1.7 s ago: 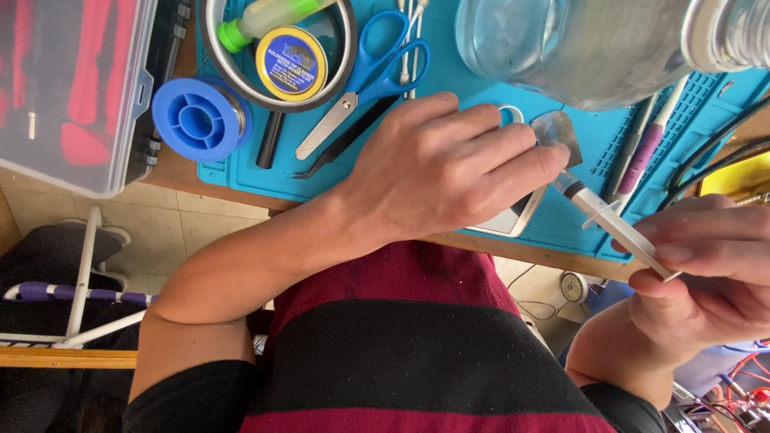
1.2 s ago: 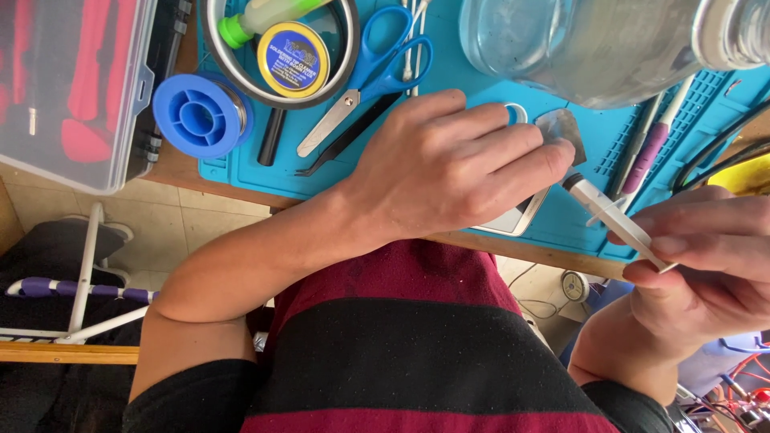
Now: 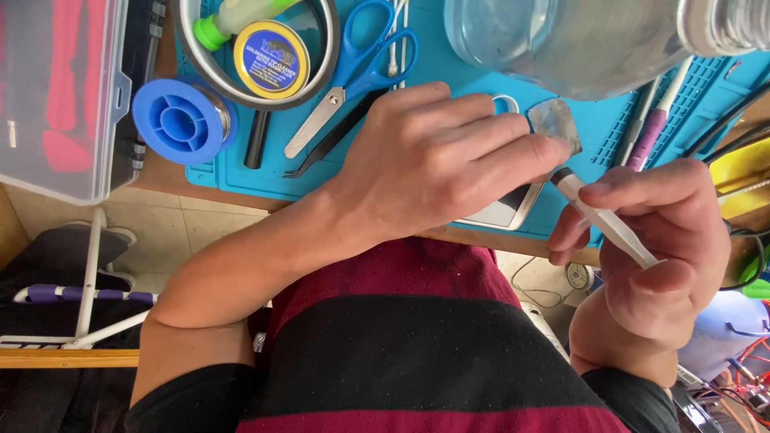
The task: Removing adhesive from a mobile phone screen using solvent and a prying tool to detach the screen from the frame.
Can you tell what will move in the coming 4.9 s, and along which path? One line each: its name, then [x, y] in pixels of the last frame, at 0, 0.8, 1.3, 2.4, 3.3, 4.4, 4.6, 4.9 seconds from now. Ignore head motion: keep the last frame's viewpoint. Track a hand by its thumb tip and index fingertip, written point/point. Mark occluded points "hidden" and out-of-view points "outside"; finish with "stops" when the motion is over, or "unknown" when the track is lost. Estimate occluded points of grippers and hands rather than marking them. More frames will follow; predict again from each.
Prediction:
clear syringe with green needle: [584, 201] [582, 195] [578, 191] stops
left hand: [549, 127]/[543, 148] [547, 122]/[539, 144] [552, 121]/[528, 146] [550, 128]/[540, 141] [561, 126]/[530, 146] [565, 130]/[532, 143] [562, 124]/[529, 144] [560, 124]/[528, 146]
right hand: [669, 273]/[604, 197] [654, 255]/[604, 193] [644, 237]/[606, 192] [575, 222]/[644, 211] [589, 227]/[640, 217] [594, 233]/[655, 226] stops

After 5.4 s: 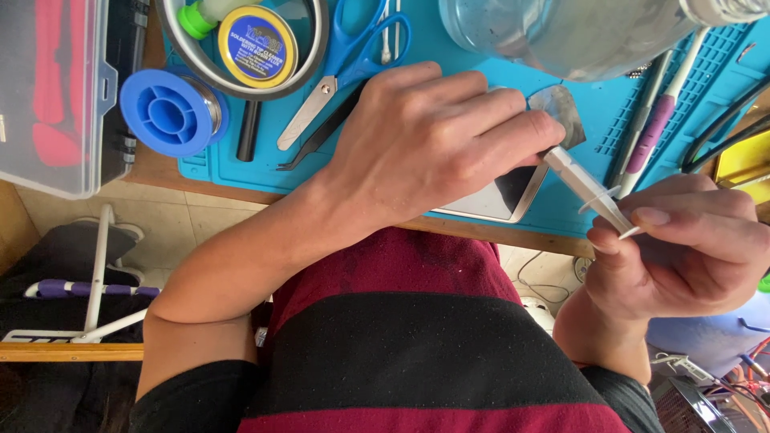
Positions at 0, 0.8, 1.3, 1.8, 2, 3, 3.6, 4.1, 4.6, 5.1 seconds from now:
left hand: [554, 112]/[524, 134] [554, 128]/[537, 130] [553, 138]/[552, 128] [556, 136]/[549, 130] [551, 132]/[546, 130] [554, 137]/[546, 130] stops
right hand: [599, 227]/[663, 226] [596, 228]/[655, 218] [591, 228]/[649, 215] [594, 230]/[654, 218] [595, 230]/[653, 217] [599, 231]/[654, 219] [598, 234]/[659, 220] stops

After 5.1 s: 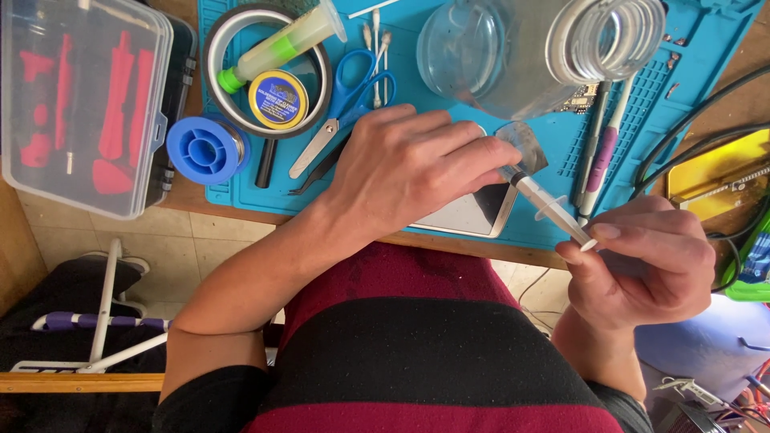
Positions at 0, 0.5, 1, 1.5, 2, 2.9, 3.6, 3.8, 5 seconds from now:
clear syringe with green needle: [538, 196] [537, 197] [538, 197] [539, 198] [538, 197] [467, 235] [354, 223] stops
white bottle cap: hidden hidden hidden hidden hidden [488, 146] [577, 176] [705, 165] outside
left hand: [510, 163]/[499, 156] [509, 165]/[500, 157] [510, 166]/[500, 155] [509, 166]/[499, 155] [510, 166]/[499, 154] [474, 176]/[484, 172] [428, 205]/[411, 185] stops
right hand: [562, 244]/[609, 231] [564, 246]/[610, 233] [564, 248]/[613, 234] [566, 250]/[614, 236] [570, 250]/[616, 237] [560, 191]/[578, 164] [528, 192]/[577, 154] [617, 176]/[697, 128] [654, 98]/[671, 11]

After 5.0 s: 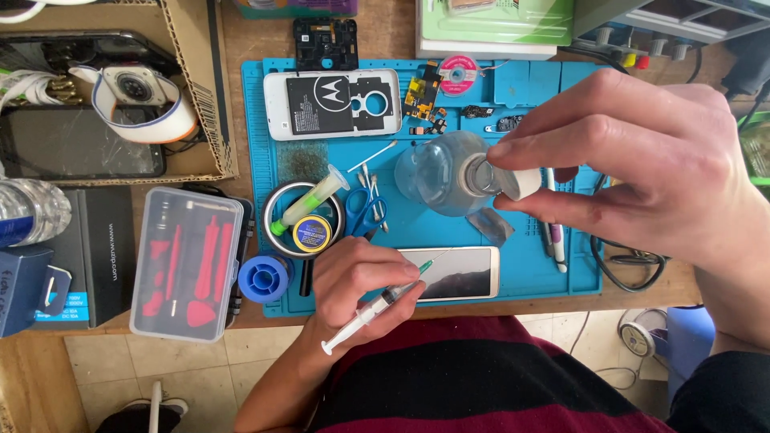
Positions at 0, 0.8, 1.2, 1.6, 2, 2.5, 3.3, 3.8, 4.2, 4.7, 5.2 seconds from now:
clear syringe with green needle: [377, 307] [376, 310] [377, 312] [404, 298] [437, 271] [435, 265] [434, 264] [437, 269] stops
white bottle cap: [519, 179] [503, 182] [501, 183] [491, 184] [486, 188] [479, 188] [473, 176] [479, 195] [473, 183] stops
clear isopropyl alcohol bottle: [445, 173] [445, 173] [445, 173] [445, 173] [448, 183] [443, 184] [442, 179] [444, 190] [440, 184] stops
left hand: [426, 282]/[412, 270] [426, 284]/[412, 274] [428, 284]/[413, 274] [452, 275]/[449, 263] [483, 258]/[483, 246] [479, 248]/[475, 242] [479, 247]/[469, 242] [479, 249]/[476, 245] [476, 247]/[469, 245] [478, 249]/[472, 248] [477, 248]/[464, 250]
right hand: [512, 199]/[506, 159] [498, 221]/[511, 159] [499, 202]/[480, 172] [475, 221]/[476, 156] [471, 216]/[488, 147] [476, 196]/[497, 162] [438, 197]/[529, 167] [478, 201]/[526, 175] [482, 198]/[521, 166] [460, 168]/[550, 176] [468, 230]/[551, 177]

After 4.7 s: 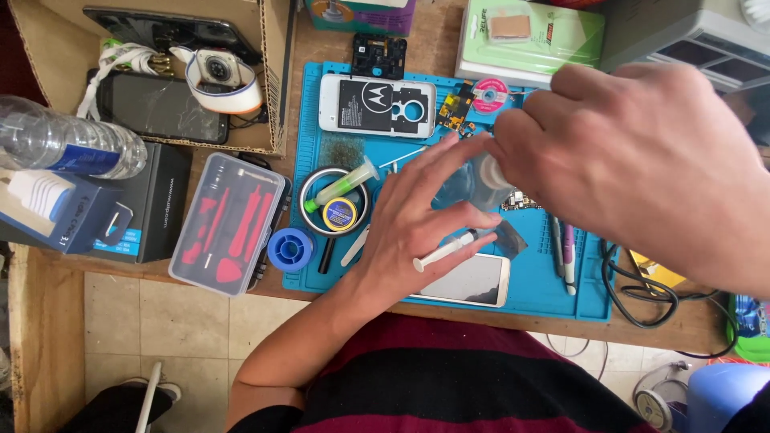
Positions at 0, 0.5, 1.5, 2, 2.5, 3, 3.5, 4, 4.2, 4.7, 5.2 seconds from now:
clear syringe with green needle: [454, 245] [450, 247] [432, 278] [431, 279] [437, 254] [536, 280] [646, 292] [574, 311] [588, 299] [558, 288] [561, 296]
white bottle cap: [497, 171] [500, 170] [557, 30] [365, 93] [130, 170] hidden hidden hidden hidden hidden hidden
clear isopropyl alcohol bottle: [468, 180] [471, 180] [475, 75] [329, 135] [187, 193] [187, 193] [187, 193] [187, 193] [187, 193] hidden hidden
gold smartphone with dark screen: [461, 279] [461, 279] [461, 279] [461, 279] [461, 279] [464, 275] [467, 271] [466, 257] [461, 251] stops
left hand: [495, 233]/[490, 227] [495, 233]/[482, 230] [467, 253]/[460, 244] [459, 246]/[456, 245] [488, 248]/[463, 230] [556, 236]/[534, 245] [495, 302]/[487, 239] [485, 274]/[473, 235] [473, 271]/[458, 227] [455, 262]/[454, 239] [453, 259]/[455, 242]
right hand: [488, 151]/[568, 165] [488, 212]/[569, 168] [497, 86]/[493, 25] unknown

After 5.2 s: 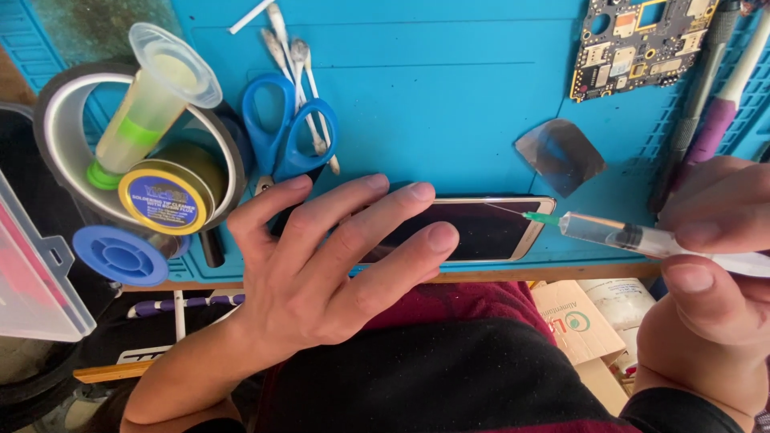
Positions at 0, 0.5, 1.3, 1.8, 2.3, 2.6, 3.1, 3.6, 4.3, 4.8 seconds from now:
clear syringe with green needle: [638, 239] [641, 238] [653, 241] [670, 243] [690, 252] [688, 255] [686, 254] [666, 246] [675, 166] [672, 213]
gold smartphone with dark screen: [455, 229] [455, 229] [452, 228] [451, 227] [450, 226] [449, 226] [448, 226] [449, 227] [443, 237] [432, 291]
left hand: [443, 240]/[445, 228] [437, 251]/[444, 230] [443, 256]/[443, 227] [449, 259]/[443, 225] [455, 263]/[439, 228] [452, 263]/[439, 227] [450, 263]/[437, 229] [449, 263]/[437, 230] [448, 277]/[440, 250] [442, 351]/[380, 343]
right hand: [708, 247]/[737, 229] [696, 243]/[728, 223] [691, 241]/[723, 221] [696, 239]/[731, 218] [704, 237]/[739, 217] [698, 241]/[733, 221] [689, 237]/[723, 217] [680, 228]/[715, 206] [654, 192]/[705, 163] [601, 368]/[560, 325]

